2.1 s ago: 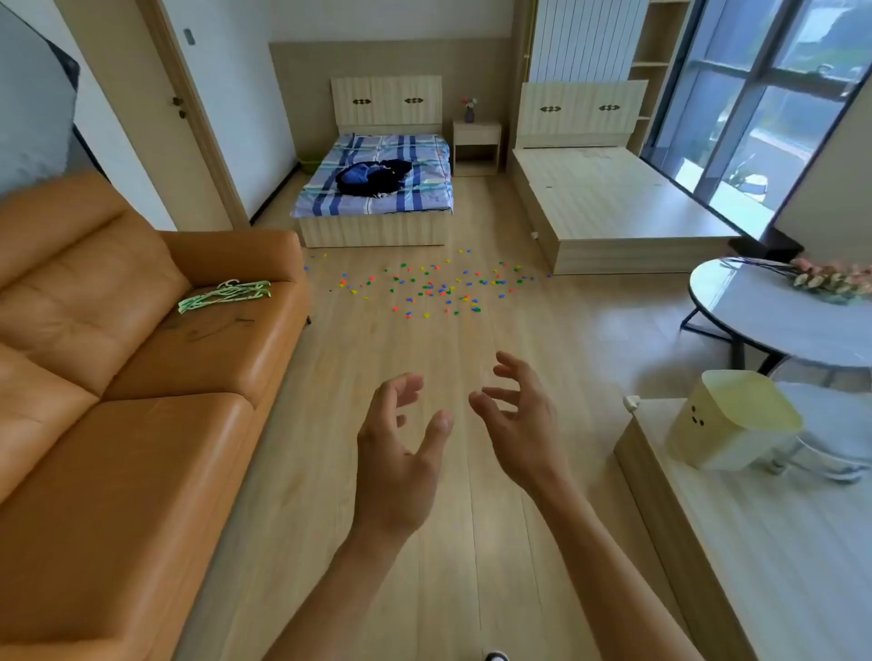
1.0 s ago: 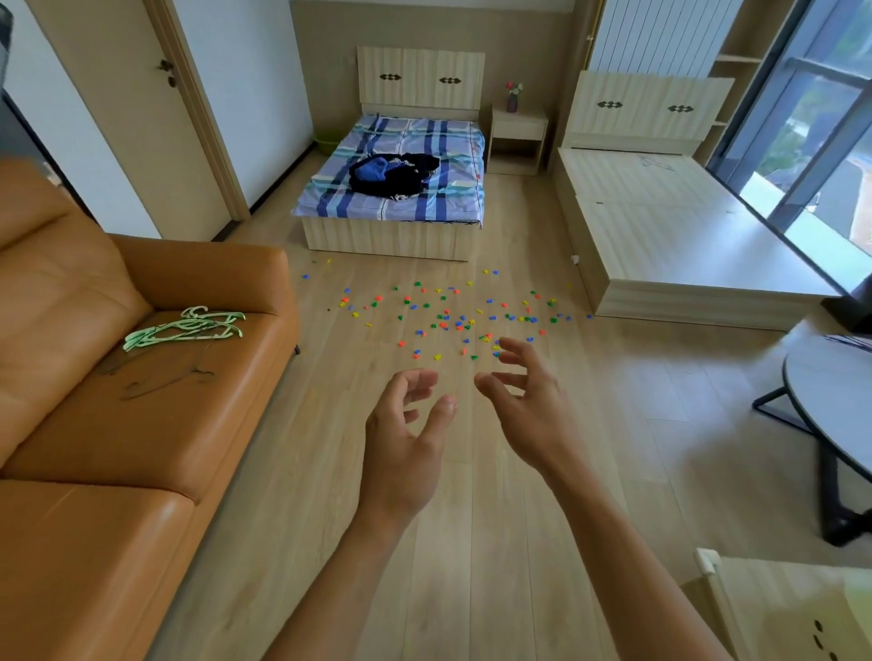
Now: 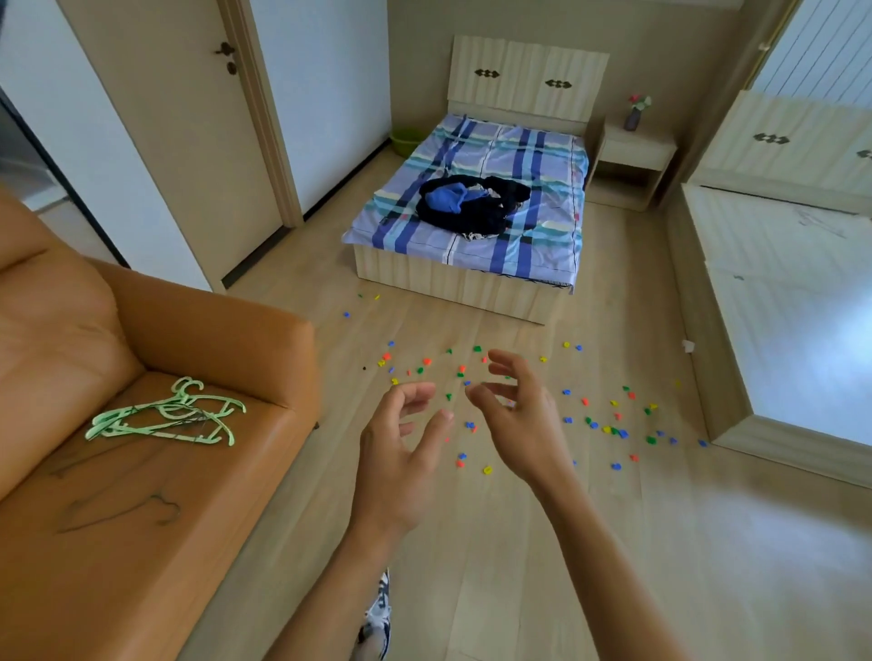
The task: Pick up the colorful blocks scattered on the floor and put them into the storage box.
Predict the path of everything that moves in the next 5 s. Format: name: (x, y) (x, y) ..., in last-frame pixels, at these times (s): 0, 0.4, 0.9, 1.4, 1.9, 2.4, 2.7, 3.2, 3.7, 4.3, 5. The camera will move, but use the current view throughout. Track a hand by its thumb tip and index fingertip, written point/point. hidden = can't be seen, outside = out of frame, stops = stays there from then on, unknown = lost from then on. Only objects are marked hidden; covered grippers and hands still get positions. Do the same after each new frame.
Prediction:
yellow plastic bar: hidden (376, 296) (376, 296) (376, 296) (376, 296) (376, 296) (376, 296) (376, 296) (376, 296) (376, 297) (358, 296)
left hand: (450, 408)/(441, 390) (387, 259)/(386, 254) (379, 196)/(378, 197) (361, 178)/(359, 179) (315, 212)/(314, 213) (309, 253)/(309, 253) (342, 274)/(341, 275) (360, 308)/(358, 307) (351, 310)/(352, 307) (350, 316)/(351, 313) (350, 311)/(354, 305)
right hand: (471, 382)/(488, 347) (408, 263)/(423, 248) (392, 205)/(400, 197) (366, 184)/(369, 180) (322, 208)/(324, 206) (320, 248)/(320, 246) (353, 271)/(354, 269) (367, 304)/(367, 300) (372, 301)/(373, 297) (380, 299)/(374, 296) (360, 297)/(359, 295)

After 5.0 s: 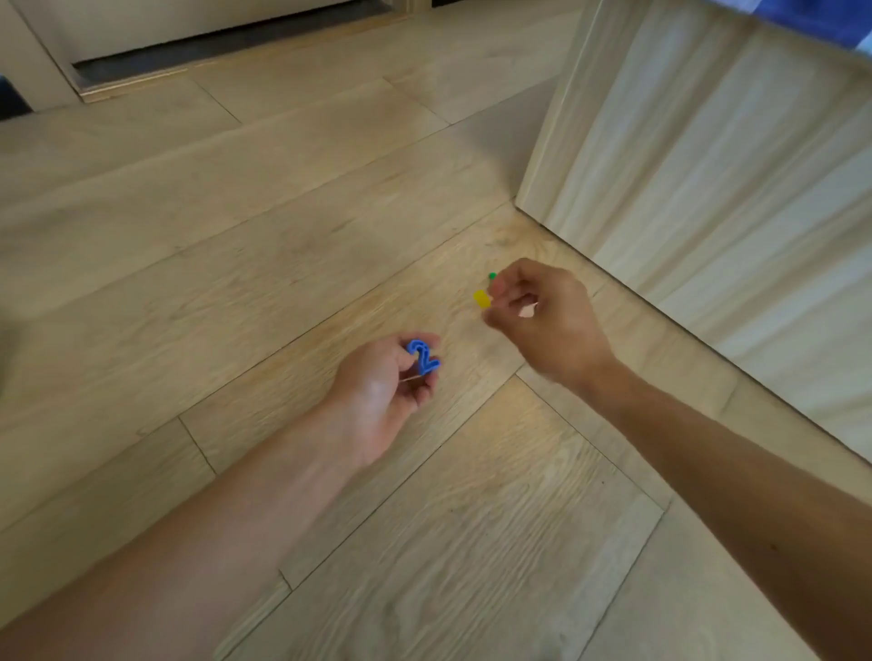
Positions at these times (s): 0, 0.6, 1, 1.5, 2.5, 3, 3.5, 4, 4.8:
blue plastic number 2: (422, 357) (364, 379) (327, 406) hidden hidden hidden hidden hidden hidden
green plastic bar: (492, 277) (497, 287) (498, 288) hidden hidden hidden outside hidden hidden
left hand: (408, 366)/(443, 343) (365, 339)/(376, 369) (335, 364)/(339, 397) (460, 449)/(512, 500) outside outside outside outside outside
right hand: (491, 310)/(490, 297) (499, 283)/(488, 274) (515, 285)/(504, 278) (471, 553)/(457, 520) outside outside outside outside outside

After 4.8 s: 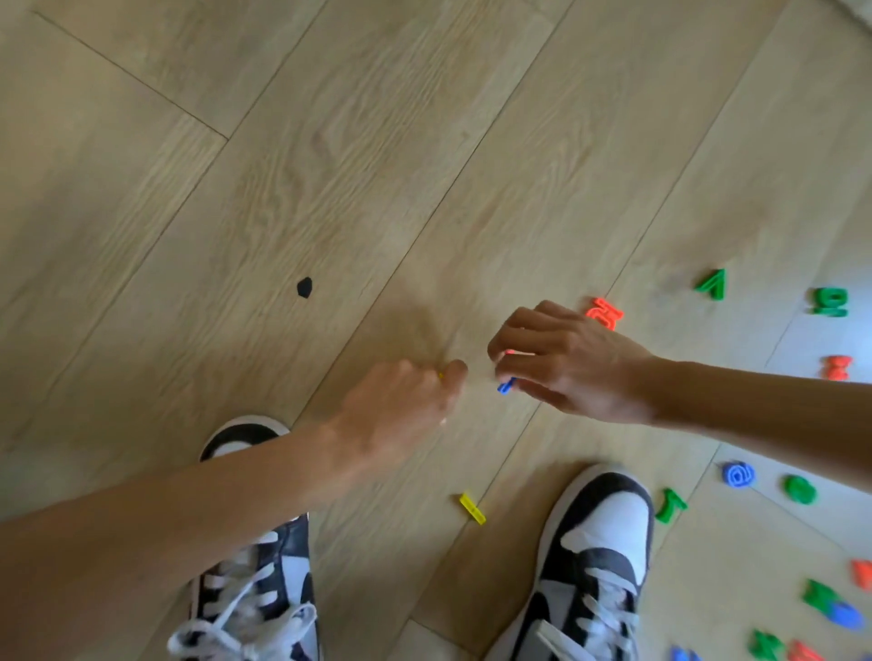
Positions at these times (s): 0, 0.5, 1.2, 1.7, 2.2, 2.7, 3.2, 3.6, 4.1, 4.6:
green plastic bar: hidden hidden hidden hidden (361, 358) (364, 363) (408, 344) hidden hidden hidden
blue plastic bar: (507, 384) (504, 358) hidden hidden hidden hidden (445, 318) (398, 290) hidden hidden
orange plastic bar: (510, 353) hidden hidden hidden hidden hidden (453, 303) (389, 250) hidden hidden
yellow plastic number 3: (440, 373) (403, 356) (407, 374) (415, 347) (408, 347) (409, 361) (412, 313) (419, 256) hidden hidden
yellow plastic bar: (471, 508) (471, 508) (461, 494) (448, 458) (442, 474) (460, 479) hidden hidden hidden hidden
left hand: (432, 410)/(452, 370) (437, 367)/(408, 344) (430, 398)/(413, 371) (426, 317)/(403, 363) (422, 323)/(417, 360) (416, 343)/(421, 351) (442, 282)/(459, 313) (417, 216)/(441, 233) unknown
right hand: (513, 379)/(508, 376) (509, 355)/(505, 354) (485, 522)/(497, 529) (482, 460)/(478, 474) (465, 473)/(476, 488) (483, 470)/(467, 470) (454, 327)/(428, 314) (463, 256)/(414, 229) unknown

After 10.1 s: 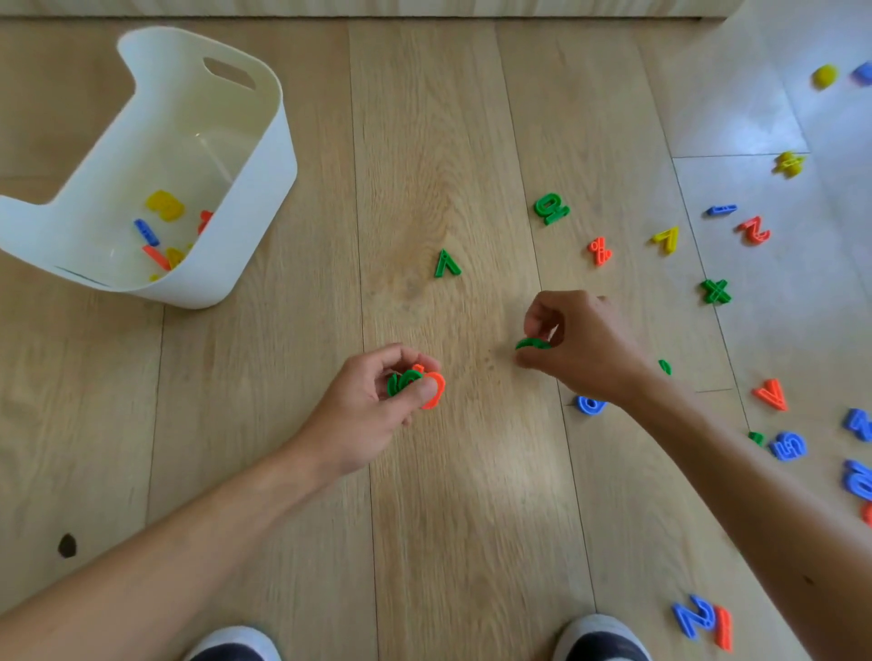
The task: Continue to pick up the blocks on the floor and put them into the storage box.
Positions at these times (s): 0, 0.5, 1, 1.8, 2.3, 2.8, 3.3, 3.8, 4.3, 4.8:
green plastic number 6: (403, 383) (386, 399) (369, 411) (412, 487) (447, 525) hidden hidden hidden hidden hidden
orange plastic number 10: (429, 388) (391, 379) (376, 391) (418, 459) (454, 491) hidden hidden hidden hidden hidden
orange plastic number 3: (453, 359) (411, 374) (403, 387) (440, 454) (472, 488) (545, 544) (633, 611) (634, 592) hidden hidden
blue plastic number 9: (590, 403) (590, 403) (590, 403) (593, 398) (578, 418) (769, 615) (684, 655) (684, 634) (700, 647) (407, 394)
orange plastic number 6: hidden hidden hidden hidden hidden outside outside outside outside (478, 337)
orange plastic division sign: hidden hidden hidden hidden outside outside outside outside (756, 651) (424, 384)
left hand: (433, 382)/(439, 378) (408, 327)/(425, 352) (389, 342)/(416, 365) (452, 415)/(457, 446) (479, 436)/(499, 487) (824, 557)/(823, 627) (750, 639)/outside (744, 610)/(725, 655) (750, 616)/outside (470, 285)/(494, 316)
right hand: (514, 354)/(532, 339) (400, 336)/(408, 295) (447, 255)/(450, 250) (583, 402)/(591, 391) (571, 428)/(584, 411) (761, 630)/(817, 603) outside outside outside/(747, 639) (439, 366)/(491, 335)

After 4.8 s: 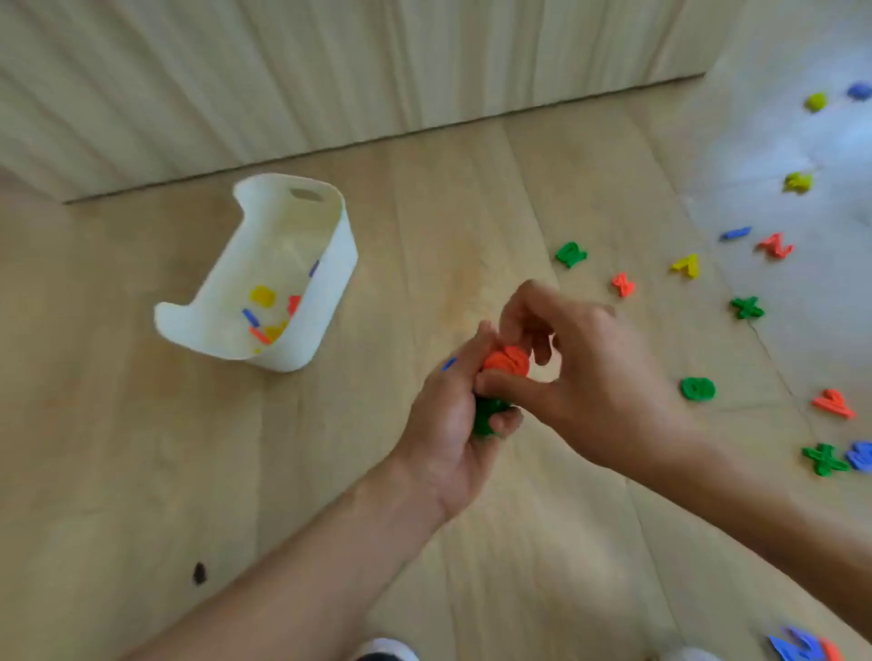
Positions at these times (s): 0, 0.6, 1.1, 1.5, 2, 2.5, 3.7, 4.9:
blue plastic number 9: (462, 421) (237, 258) hidden hidden hidden hidden hidden hidden
orange plastic number 6: (507, 361) (290, 285) hidden hidden hidden hidden hidden hidden
orange plastic division sign: (469, 405) (254, 264) hidden hidden hidden hidden hidden hidden
blue plastic number 2: (796, 646) (796, 646) (796, 646) (796, 646) hidden hidden (837, 573) hidden
green plastic plus sign: (834, 546) (834, 546) (834, 546) (834, 546) (834, 546) (834, 546) (834, 546) (851, 553)
left hand: (494, 321)/(517, 342) (252, 224)/(262, 253) (342, 160)/(335, 174) (847, 574)/(837, 560) (836, 646)/outside (811, 614)/outside outside (839, 527)/(842, 517)
right hand: (476, 383)/(512, 354) (393, 205)/(400, 219) (764, 334)/(736, 332) outside outside outside outside outside

